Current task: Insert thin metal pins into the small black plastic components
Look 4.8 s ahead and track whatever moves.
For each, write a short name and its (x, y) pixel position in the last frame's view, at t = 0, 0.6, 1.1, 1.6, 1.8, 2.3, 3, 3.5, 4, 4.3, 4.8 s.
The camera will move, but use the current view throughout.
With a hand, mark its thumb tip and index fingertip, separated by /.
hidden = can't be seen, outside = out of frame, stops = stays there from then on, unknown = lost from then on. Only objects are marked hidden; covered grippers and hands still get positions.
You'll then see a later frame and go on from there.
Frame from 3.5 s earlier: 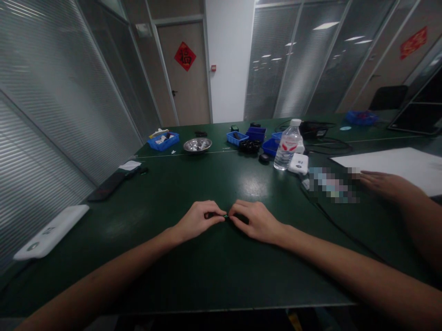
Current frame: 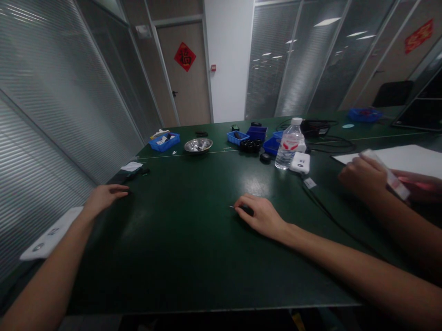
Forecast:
small black plastic component: (127, 192) (126, 193) (124, 192) (125, 193) (125, 193) (160, 194) (224, 213) (223, 214) (222, 215) (223, 215) (226, 216)
left hand: (127, 192)/(127, 189) (126, 191)/(125, 191) (125, 193)/(124, 192) (126, 193)/(125, 194) (126, 193)/(125, 194) (160, 196)/(162, 196) (227, 221)/(229, 213) (226, 218)/(228, 213) stops

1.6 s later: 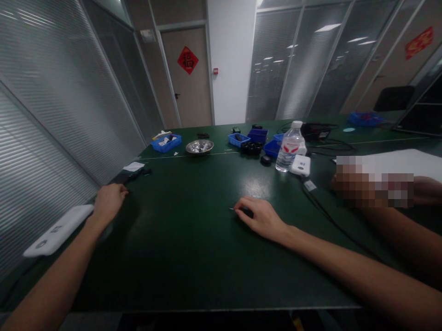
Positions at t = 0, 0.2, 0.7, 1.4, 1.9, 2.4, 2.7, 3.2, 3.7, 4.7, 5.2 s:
thin metal pin tool: (232, 209) (232, 209) (230, 209) (231, 215) stops
small black plastic component: (126, 192) (127, 192) (162, 194) (224, 214) (223, 214) (222, 215) (223, 215) (226, 216) stops
left hand: (128, 192)/(126, 193) (128, 192)/(126, 193) (162, 196)/(163, 196) (228, 221)/(229, 214) (226, 219)/(228, 214) (225, 219)/(227, 216) (225, 220)/(228, 217) stops
right hand: (239, 212)/(236, 212) (239, 213)/(236, 212) (237, 212)/(235, 212) (237, 217)/(234, 218) (238, 217)/(235, 218) (240, 218)/(236, 218) (239, 218)/(235, 218) (239, 218)/(236, 219) (239, 220)/(236, 219) (237, 221)/(234, 221) (237, 219)/(232, 215)

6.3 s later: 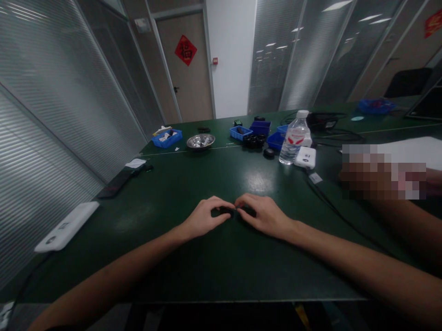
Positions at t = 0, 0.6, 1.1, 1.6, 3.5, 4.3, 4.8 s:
small black plastic component: (228, 212) (224, 213) (224, 213) (221, 212) (129, 189) stops
left hand: (229, 217)/(235, 209) (231, 219)/(237, 207) (222, 210)/(224, 201) (225, 219)/(222, 209) (125, 189)/(128, 187) (125, 191)/(127, 188) (128, 192)/(128, 188)

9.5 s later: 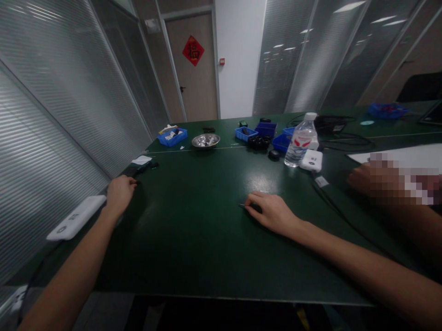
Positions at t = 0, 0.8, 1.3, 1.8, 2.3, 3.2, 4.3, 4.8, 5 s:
thin metal pin tool: (242, 205) (242, 205) (241, 205) (238, 210) (236, 213) stops
small black plastic component: (137, 184) (137, 182) (186, 190) (227, 212) (228, 214) (230, 216) (233, 221) stops
tiny green insert: hidden hidden hidden (227, 210) (229, 212) (230, 213) (233, 218) stops
left hand: (135, 185)/(137, 183) (136, 185)/(137, 184) (184, 192)/(188, 191) (229, 216)/(232, 206) (231, 219)/(235, 214) (230, 220)/(237, 213) (234, 225)/(241, 219) (234, 223)/(240, 217) (234, 222)/(240, 216)
right hand: (249, 208)/(248, 209) (250, 209)/(248, 209) (248, 209)/(246, 208) (246, 214)/(244, 213) (244, 217)/(241, 214) (243, 219)/(240, 219) stops

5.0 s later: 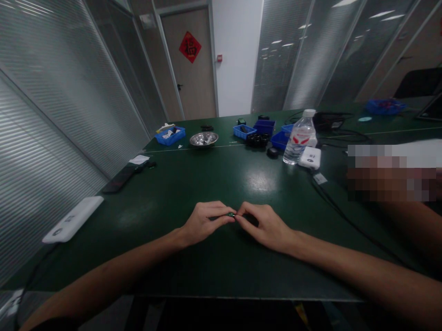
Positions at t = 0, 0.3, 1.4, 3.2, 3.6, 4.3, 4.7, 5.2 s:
small black plastic component: (231, 218) (231, 217) (225, 216) hidden (134, 185) (131, 184) stops
tiny green insert: (231, 215) (228, 212) (219, 203) hidden hidden hidden hidden hidden
left hand: (232, 222)/(238, 215) (233, 221)/(238, 215) (221, 207)/(225, 203) unknown

